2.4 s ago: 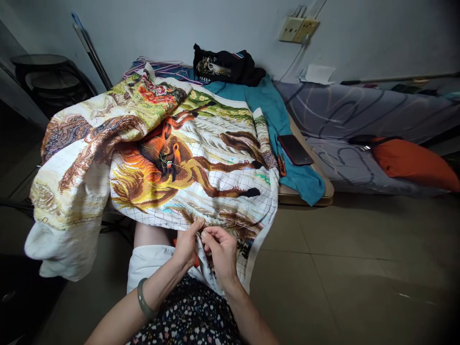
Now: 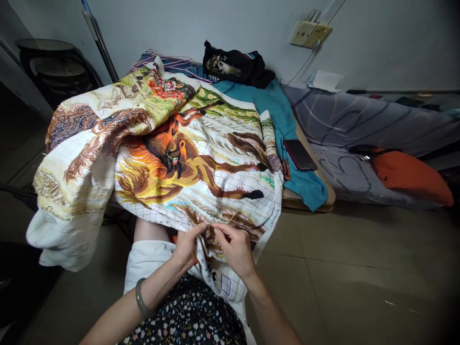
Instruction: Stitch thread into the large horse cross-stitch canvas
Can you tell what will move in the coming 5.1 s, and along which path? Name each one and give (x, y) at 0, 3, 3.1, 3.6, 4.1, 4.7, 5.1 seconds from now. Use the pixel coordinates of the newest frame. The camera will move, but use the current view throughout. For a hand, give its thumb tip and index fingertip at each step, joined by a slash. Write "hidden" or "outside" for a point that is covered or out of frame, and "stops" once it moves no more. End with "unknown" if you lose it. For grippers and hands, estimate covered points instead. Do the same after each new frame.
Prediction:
horse cross-stitch canvas: (171, 167) (154, 154) stops
needle with thread: (211, 225) hidden hidden (203, 207) stops
left hand: (206, 224)/(205, 218) (196, 203)/(194, 195) (194, 197)/(193, 189) (195, 197)/(194, 189) stops
right hand: (217, 228)/(210, 225) (197, 158)/(195, 163) (198, 159)/(197, 165) (208, 206)/(203, 208) (204, 208)/(199, 211) stops

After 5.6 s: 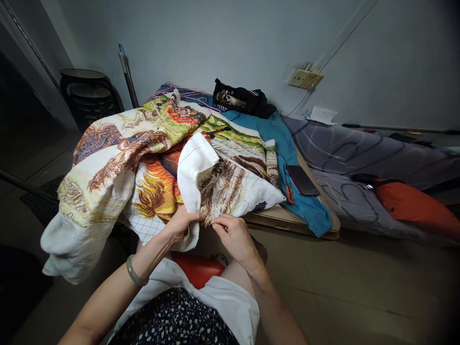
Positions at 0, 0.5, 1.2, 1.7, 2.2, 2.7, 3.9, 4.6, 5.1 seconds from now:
horse cross-stitch canvas: (167, 172) (167, 171) (167, 171) (167, 171) (167, 171) (167, 171) (168, 169) (180, 164) (175, 164)
needle with thread: (211, 223) (211, 223) (208, 222) (208, 222) (208, 223) (208, 223) (198, 182) (225, 181) hidden
left hand: (206, 217)/(206, 206) (206, 215)/(205, 207) (205, 216)/(204, 207) (205, 215)/(204, 207) (207, 216)/(206, 206) (207, 216)/(205, 207) (209, 220)/(208, 206) (215, 217)/(212, 200) (204, 207)/(204, 202)
right hand: (216, 223)/(209, 226) (216, 224)/(209, 226) (214, 222)/(208, 224) (212, 221)/(207, 224) (214, 221)/(209, 227) (213, 221)/(208, 226) (196, 183)/(195, 188) (226, 189)/(223, 189) (291, 192)/(296, 191)

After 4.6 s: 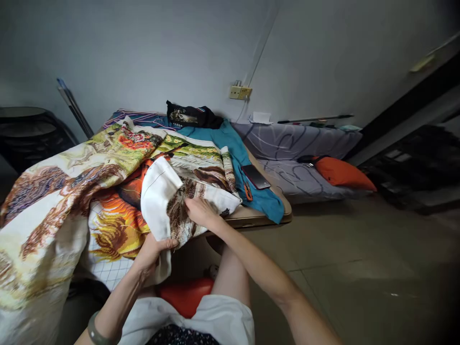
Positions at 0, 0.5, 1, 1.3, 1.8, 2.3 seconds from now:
horse cross-stitch canvas: (133, 196) (130, 197) (127, 197) (126, 198) (126, 199) (123, 200)
orange thread snips: (248, 192) (251, 191) (197, 241) (180, 247) (180, 244) (252, 195)
left hand: (178, 241)/(176, 223) (169, 233)/(169, 227) stops
right hand: (188, 207)/(186, 207) (248, 192)/(251, 190) (200, 237)/(204, 246) (178, 247)/(187, 253) (181, 247)/(190, 255) (244, 193)/(244, 187)

